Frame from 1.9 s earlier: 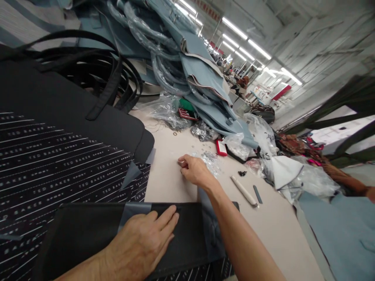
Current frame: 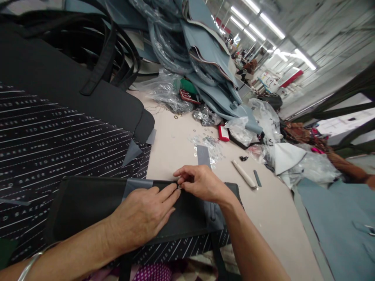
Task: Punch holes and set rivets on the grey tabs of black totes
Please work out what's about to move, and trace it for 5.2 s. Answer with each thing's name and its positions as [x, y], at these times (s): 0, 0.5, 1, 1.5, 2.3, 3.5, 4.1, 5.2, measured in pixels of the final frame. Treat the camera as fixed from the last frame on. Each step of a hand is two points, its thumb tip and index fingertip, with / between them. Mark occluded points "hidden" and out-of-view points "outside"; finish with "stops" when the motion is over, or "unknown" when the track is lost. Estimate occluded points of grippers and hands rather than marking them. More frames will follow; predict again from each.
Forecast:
black tote panel with grey tabs: [173, 217] [173, 217] [173, 217] [173, 217] [173, 217] [173, 217] [173, 217] [177, 204]
white-handled setting tool: [244, 174] [244, 174] [248, 171] [205, 185] [194, 186] [198, 174] [161, 190] [212, 243]
right hand: [185, 186]/[173, 178] [190, 179]/[183, 171] [248, 167]/[249, 166] [243, 161]/[233, 174] [223, 161]/[212, 179] [176, 165]/[188, 186] [144, 180]/[161, 195] [210, 265]/[217, 222]

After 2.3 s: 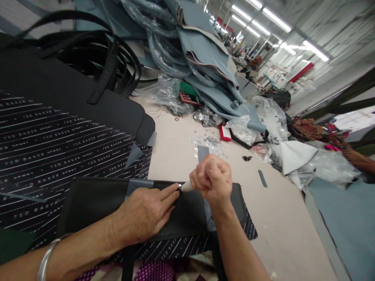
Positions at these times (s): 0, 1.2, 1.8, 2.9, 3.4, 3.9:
black tote panel with grey tabs: [175, 216] [175, 216] [175, 216] [179, 205] [247, 218] [338, 255]
white-handled setting tool: [190, 186] [191, 175] [151, 192] [218, 250] outside [331, 279]
small metal washer: [179, 187] hidden hidden [179, 184] [251, 188] hidden
right hand: [215, 161]/[206, 178] [172, 165]/[184, 185] [143, 180]/[159, 194] [211, 265]/[218, 222] outside/[332, 260] [297, 256]/[289, 248]

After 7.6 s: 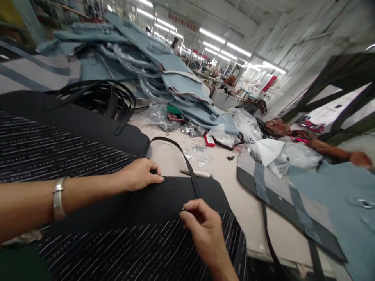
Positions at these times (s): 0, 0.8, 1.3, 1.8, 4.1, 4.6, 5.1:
black tote panel with grey tabs: [155, 207] [159, 211] [160, 222] [158, 212] [168, 217] stops
right hand: [184, 212]/[184, 213] [178, 223]/[174, 224] [177, 228]/[173, 230] [174, 230]/[170, 230] [220, 237]/[201, 222] [216, 181]/[211, 180] [207, 171]/[201, 166]

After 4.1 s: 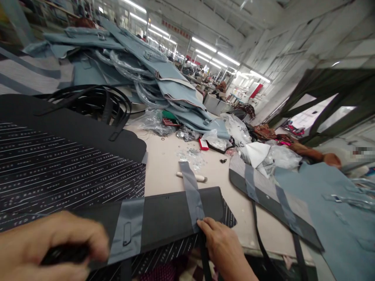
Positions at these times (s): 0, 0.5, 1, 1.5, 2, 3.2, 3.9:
white-handled setting tool: [193, 176] [193, 176] [193, 176] [193, 176] [193, 176] [194, 174] [181, 191]
small metal washer: hidden hidden [197, 167] [195, 170] [166, 197] stops
right hand: [215, 235]/[196, 223] [210, 183]/[205, 182] [201, 173]/[196, 169] [194, 172]/[194, 168] [170, 198]/[164, 192] [199, 180]/[193, 172] [202, 166]/[198, 179]

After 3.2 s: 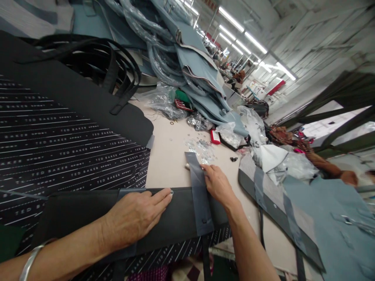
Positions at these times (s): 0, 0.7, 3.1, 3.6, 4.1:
black tote panel with grey tabs: [167, 219] [167, 219] [175, 216] [240, 201] [277, 199]
white-handled setting tool: [202, 169] [188, 189] [213, 251] [324, 266] [305, 247]
small metal washer: [172, 191] [172, 191] [170, 191] [244, 177] hidden
right hand: [208, 177]/[201, 166] [220, 164]/[211, 179] [206, 260]/[210, 219] [315, 249]/[307, 223] [276, 217]/[280, 215]

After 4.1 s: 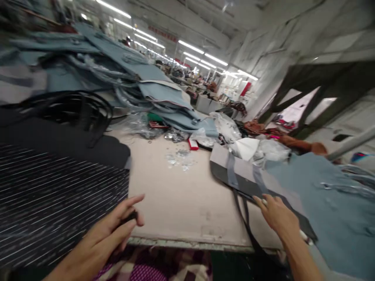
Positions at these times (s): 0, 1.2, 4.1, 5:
black tote panel with grey tabs: [252, 183] [241, 176] stops
black tote panel with grey tabs: [53, 156] [53, 156] [132, 220] [134, 220]
white-handled setting tool: [281, 219] [221, 196] stops
right hand: [253, 200]/[258, 197] [120, 237]/[104, 231] [151, 228]/[147, 230] [150, 222]/[145, 228]

